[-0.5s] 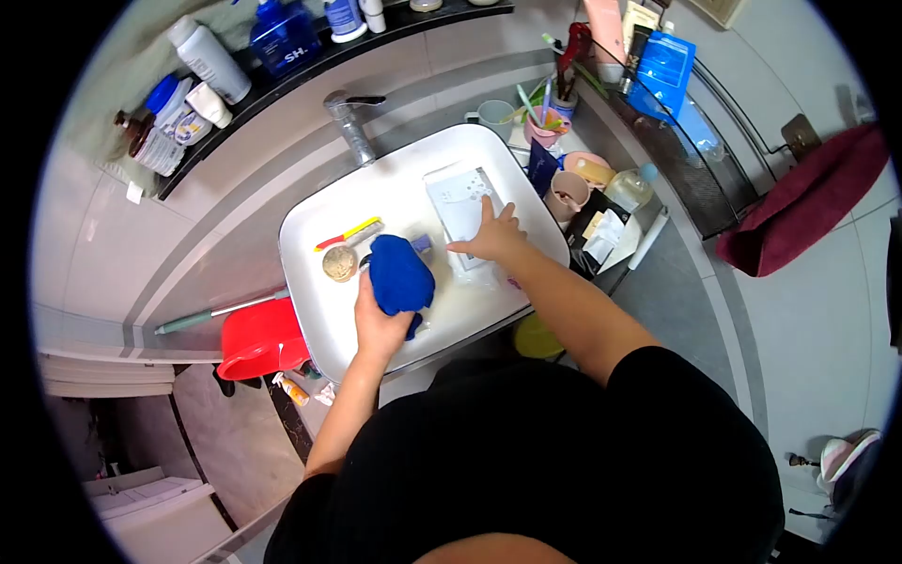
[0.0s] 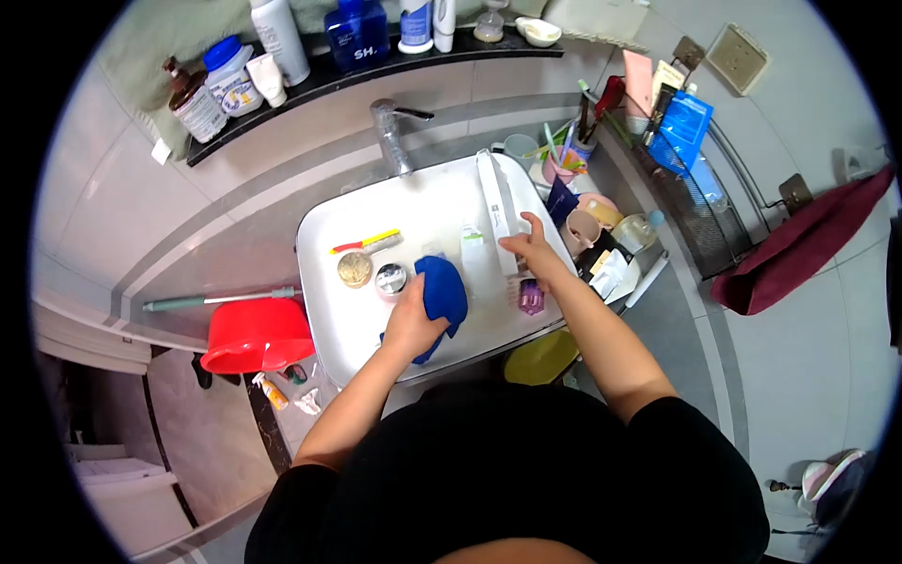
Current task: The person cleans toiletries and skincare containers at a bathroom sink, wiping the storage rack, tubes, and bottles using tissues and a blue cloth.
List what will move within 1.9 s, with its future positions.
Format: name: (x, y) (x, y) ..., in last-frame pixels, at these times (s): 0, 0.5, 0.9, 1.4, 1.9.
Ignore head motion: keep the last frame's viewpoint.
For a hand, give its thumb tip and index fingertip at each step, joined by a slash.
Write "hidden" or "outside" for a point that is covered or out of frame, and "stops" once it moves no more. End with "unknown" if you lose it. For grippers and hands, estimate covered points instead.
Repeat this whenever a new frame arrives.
blue cloth: (441, 298) (482, 297) (504, 244) (542, 228) (494, 230)
flat white rectangular box: (498, 216) (532, 234) (538, 226) (557, 252) (508, 279)
left hand: (443, 319)/(422, 274) (484, 312)/(472, 265) (508, 251)/(499, 206) (551, 241)/(513, 167) (478, 207)/(484, 202)
right hand: (499, 244)/(522, 217) (527, 274)/(555, 234) (524, 256)/(555, 237) (556, 221)/(492, 230) (521, 204)/(517, 200)

